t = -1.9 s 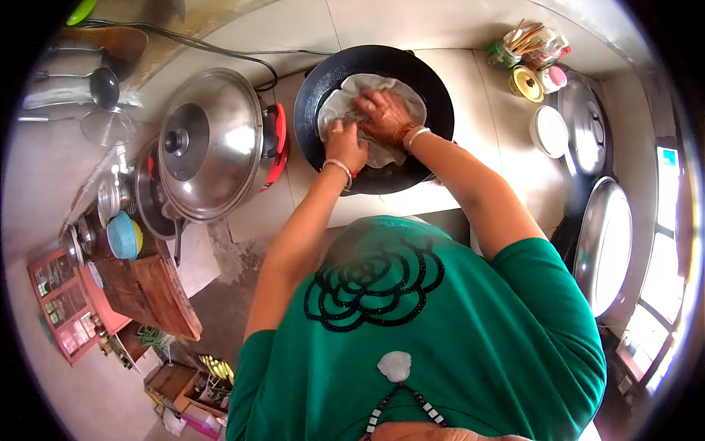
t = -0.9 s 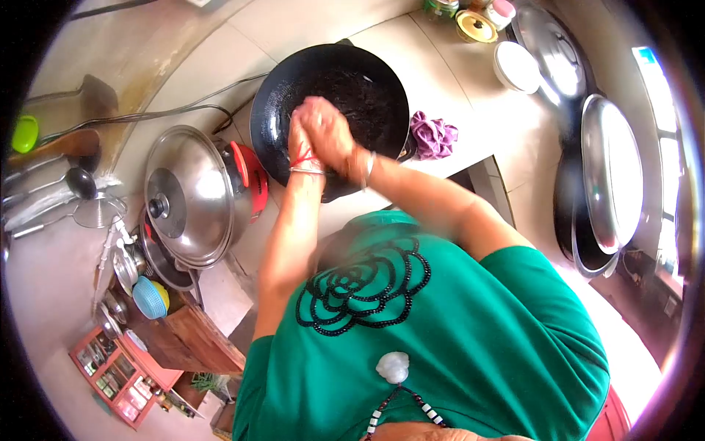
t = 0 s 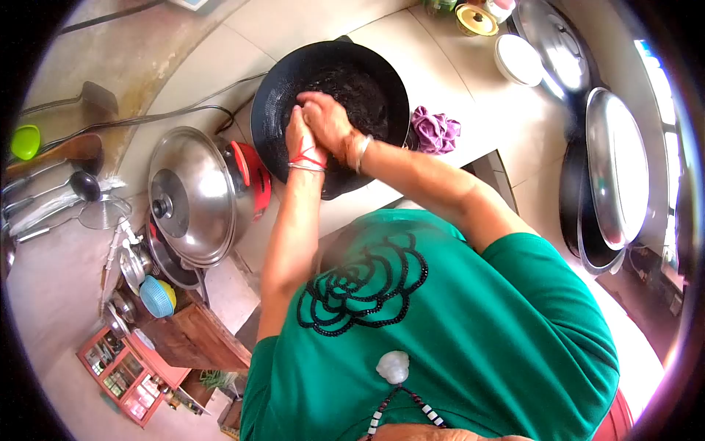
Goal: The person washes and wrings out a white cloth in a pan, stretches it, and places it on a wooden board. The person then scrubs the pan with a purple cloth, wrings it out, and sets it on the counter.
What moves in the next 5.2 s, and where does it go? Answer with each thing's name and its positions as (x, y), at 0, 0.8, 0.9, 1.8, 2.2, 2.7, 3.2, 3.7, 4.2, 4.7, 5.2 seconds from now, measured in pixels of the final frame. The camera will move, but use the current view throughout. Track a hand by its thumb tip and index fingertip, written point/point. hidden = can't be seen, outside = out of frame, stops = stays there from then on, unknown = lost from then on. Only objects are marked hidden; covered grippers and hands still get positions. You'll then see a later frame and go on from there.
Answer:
white cloth: (307, 108) (295, 111) (299, 117) (301, 111) (305, 116) (268, 129) (312, 128) (324, 125) (313, 124) (318, 108) (290, 128)
left hand: (293, 106)/(312, 104) (279, 106)/(304, 97) (279, 110)/(302, 106) (257, 113)/(268, 113) (224, 102)/(240, 107) (226, 97)/(232, 104) (296, 162)/(288, 159) (317, 158)/(310, 141) (282, 129)/(311, 122) (298, 106)/(317, 104) (320, 99)/(322, 106)
right hand: (307, 108)/(299, 97) (291, 118)/(302, 96) (296, 122)/(305, 108) (333, 104)/(323, 103) (331, 78)/(323, 72) (289, 112)/(290, 107) (356, 123)/(343, 114) (320, 123)/(308, 97) (293, 140)/(297, 133) (313, 104)/(310, 107) (283, 148)/(272, 137)

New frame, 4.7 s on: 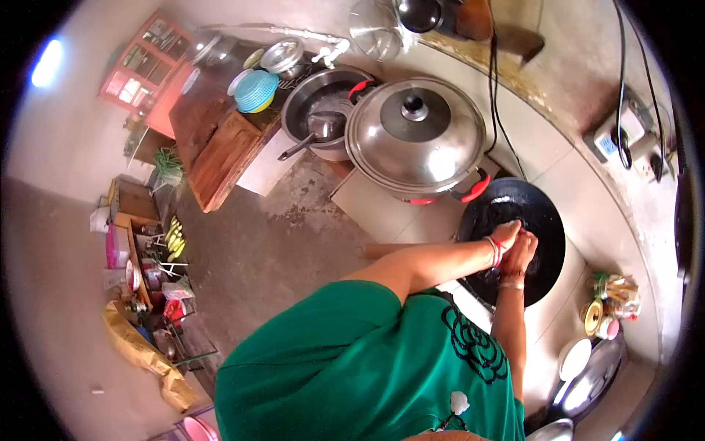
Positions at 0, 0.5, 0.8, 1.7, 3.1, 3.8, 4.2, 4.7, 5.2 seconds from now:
white cloth: (520, 235) (508, 222) (513, 225) (506, 219) (523, 222) (515, 235) (515, 235) (503, 235) (508, 220)
left hand: (519, 219)/(519, 231) (525, 233)/(517, 235) (526, 216)/(526, 232) (527, 224)/(521, 231) (513, 206)/(519, 221) (523, 221)/(521, 229) (511, 214)/(509, 213) (501, 239)/(497, 232) (502, 221)/(508, 237)
right hand: (524, 232)/(520, 229) (513, 235)/(513, 219) (522, 230)/(519, 217) (506, 230)/(511, 212) (523, 223)/(533, 217) (520, 227)/(521, 228) (536, 239)/(534, 228) (514, 239)/(518, 229) (493, 233)/(498, 232)

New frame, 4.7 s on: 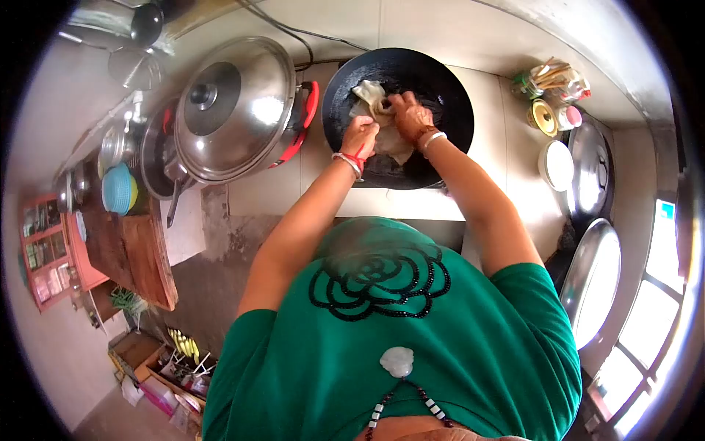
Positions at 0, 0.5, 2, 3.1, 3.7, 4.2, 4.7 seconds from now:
white cloth: (381, 118) (374, 103) (368, 108) (386, 113) (381, 117) stops
left hand: (379, 124)/(373, 120) (366, 109)/(388, 116) (361, 109)/(382, 117) (376, 116)/(372, 115) (363, 99)/(381, 107) (370, 101)/(373, 100) (384, 110)/(391, 111)
right hand: (397, 113)/(393, 102) (370, 125)/(375, 120) (367, 123)/(371, 123) (396, 119)/(400, 113) (353, 142)/(353, 134) (398, 93)/(400, 106) (384, 145)/(387, 137)

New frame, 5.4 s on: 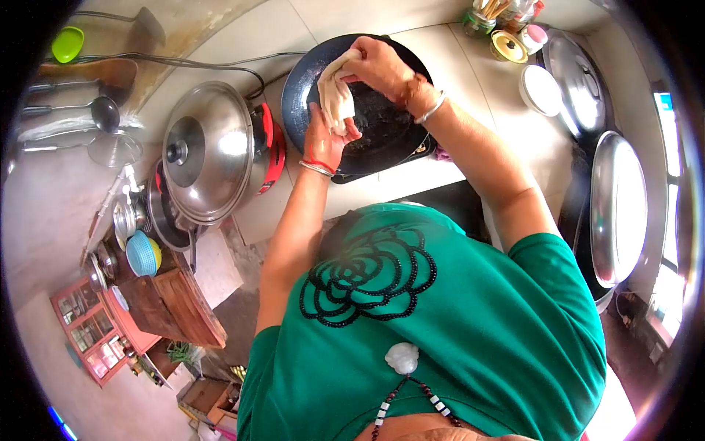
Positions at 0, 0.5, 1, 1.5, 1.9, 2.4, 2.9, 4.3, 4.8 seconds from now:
white cloth: (336, 92) (330, 107) (346, 110) (351, 120) (354, 122) (346, 116) (341, 121) (256, 363) (258, 389)
left hand: (314, 102)/(344, 103) (352, 121)/(347, 121) (357, 126)/(349, 127) (341, 125)/(337, 128) (341, 130)/(336, 131) (339, 116)/(331, 111) (337, 119)/(338, 112) (245, 371)/(243, 363) (261, 395)/(260, 387)
right hand: (347, 68)/(350, 64) (359, 120)/(331, 107) (348, 114)/(338, 101) (347, 127)/(347, 120) (352, 141)/(350, 138) (344, 136)/(355, 131) (364, 109)/(354, 108) (248, 351)/(251, 346) (243, 388)/(239, 385)

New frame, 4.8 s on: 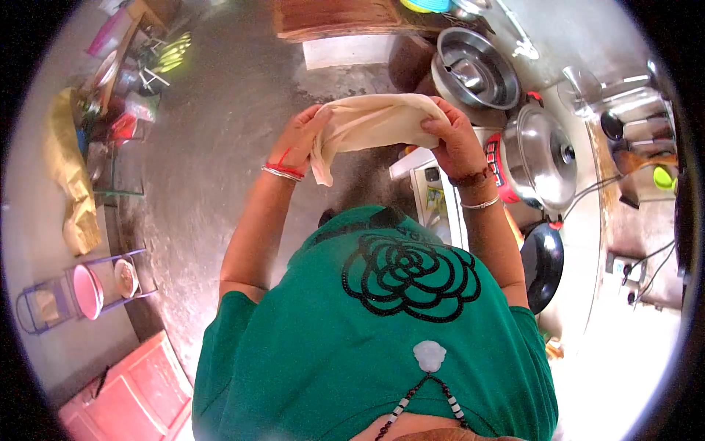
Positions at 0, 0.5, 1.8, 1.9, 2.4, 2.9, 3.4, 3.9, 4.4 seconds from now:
white cloth: (372, 123) (360, 146) (331, 155) (328, 203) (309, 104) (328, 135) (333, 123) (369, 132) (368, 171)
left hand: (331, 111)/(340, 113) (321, 150)/(326, 147) (281, 179)/(284, 174) (280, 185)/(283, 189) (229, 102)/(234, 107) (242, 119)/(254, 118) (230, 116)/(243, 119) (300, 126)/(309, 124) (351, 152)/(358, 122)
right hand: (422, 118)/(415, 106) (398, 103)/(397, 78) (378, 163)/(382, 160) (370, 150)/(373, 151) (383, 60)/(377, 60) (398, 80)/(384, 84) (427, 63)/(420, 72) (429, 82)/(409, 83) (358, 152)/(359, 146)

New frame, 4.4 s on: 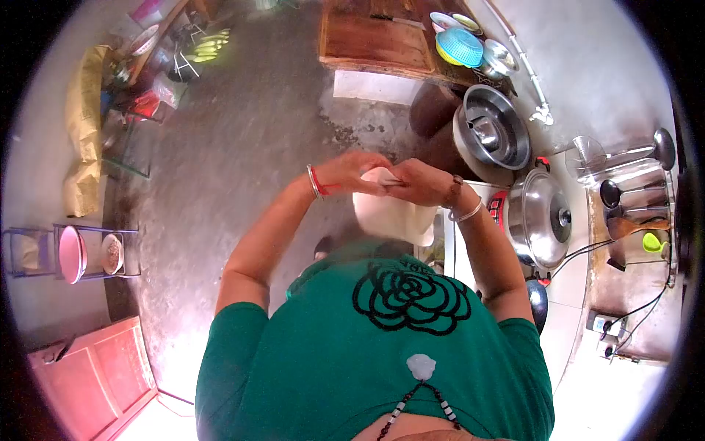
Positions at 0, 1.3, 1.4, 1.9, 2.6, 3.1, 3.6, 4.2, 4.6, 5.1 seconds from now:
white cloth: (391, 209) (367, 99) (367, 93) (359, 53) (363, 61) stops
wooden board: (377, 44) (377, 44) (377, 44) (377, 44) (371, 48) (372, 52) (373, 46) (392, 44) stops
left hand: (382, 190)/(392, 164) (332, 87)/(329, 88) (332, 81)/(330, 83) (334, 35)/(332, 35) (317, 69)/(318, 70) (312, 73)/(310, 77) (320, 58)/(317, 59) (322, 60)/(329, 48) (343, 101)/(355, 95) (379, 143)/(386, 143)
right hand: (388, 191)/(388, 185) (407, 99)/(406, 100) (406, 93)/(406, 93) (392, 38)/(391, 37) (423, 66)/(434, 69) (423, 70)/(429, 72) (418, 74)/(424, 75) (385, 208)/(386, 207) (321, 266)/(320, 266) (345, 281)/(346, 281)

